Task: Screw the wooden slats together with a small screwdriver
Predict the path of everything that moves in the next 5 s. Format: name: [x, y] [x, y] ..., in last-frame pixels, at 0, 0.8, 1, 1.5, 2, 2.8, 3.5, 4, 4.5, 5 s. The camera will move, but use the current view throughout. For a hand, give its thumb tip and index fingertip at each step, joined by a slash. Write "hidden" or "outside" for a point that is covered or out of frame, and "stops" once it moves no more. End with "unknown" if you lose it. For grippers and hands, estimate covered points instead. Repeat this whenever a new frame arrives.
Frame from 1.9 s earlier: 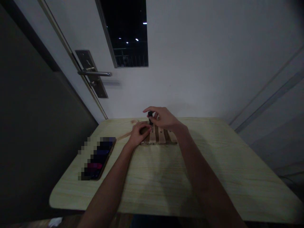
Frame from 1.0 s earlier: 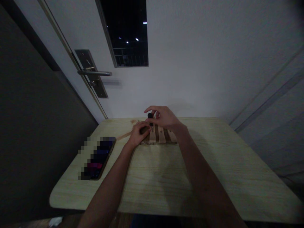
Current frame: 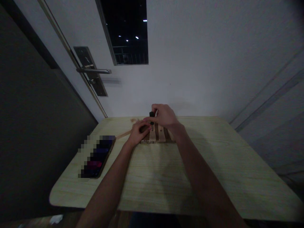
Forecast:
right hand: [145, 118]/[154, 117] [143, 117]/[153, 117] [143, 117]/[154, 117] [144, 117]/[145, 112] [151, 117]/[143, 112] [145, 119]/[148, 113] [144, 118]/[149, 116] [149, 116]/[142, 109] [147, 115]/[145, 115] [148, 119]/[144, 112]

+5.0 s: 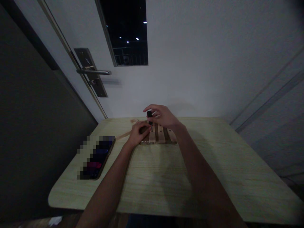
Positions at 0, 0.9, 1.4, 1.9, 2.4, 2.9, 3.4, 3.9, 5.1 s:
right hand: [148, 119]/[144, 113] [146, 121]/[143, 115] [148, 119]/[145, 118] [148, 118]/[143, 113] [151, 118]/[142, 112] [146, 121]/[147, 118] [148, 116]/[143, 114] [145, 119]/[147, 116] [146, 118]/[150, 115]

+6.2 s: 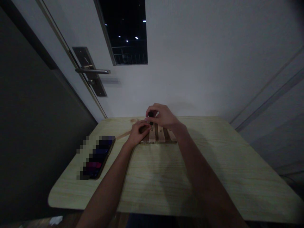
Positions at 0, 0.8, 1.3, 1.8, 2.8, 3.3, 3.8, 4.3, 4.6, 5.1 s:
right hand: [146, 119]/[147, 118] [149, 118]/[142, 114] [149, 119]/[143, 114] [146, 119]/[149, 119] [151, 119]/[145, 115] [149, 122]/[143, 117] [144, 121]/[147, 120] [150, 118]/[143, 116] [146, 120]/[147, 118] [149, 116]/[143, 114]

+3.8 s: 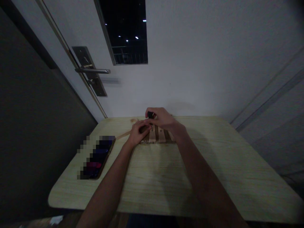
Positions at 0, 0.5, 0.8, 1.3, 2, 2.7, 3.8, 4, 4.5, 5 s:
right hand: [145, 121]/[147, 120] [150, 118]/[144, 116] [147, 120]/[148, 118] [149, 116]/[144, 113] [150, 119]/[144, 114] [149, 116]/[144, 113] [150, 117]/[145, 113] [148, 118]/[148, 115] [153, 118]/[144, 112] [147, 120]/[146, 116]

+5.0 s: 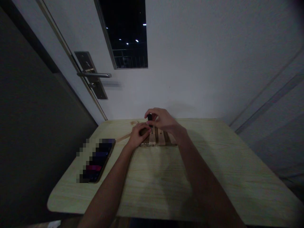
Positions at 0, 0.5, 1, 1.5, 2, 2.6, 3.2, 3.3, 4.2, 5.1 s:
right hand: [148, 123]/[146, 119] [149, 118]/[147, 116] [148, 120]/[149, 117] [154, 120]/[146, 115] [150, 119]/[151, 118] [149, 122]/[152, 120] [153, 123]/[147, 121] [152, 123]/[148, 122] [151, 120]/[151, 119] [150, 122]/[144, 117]

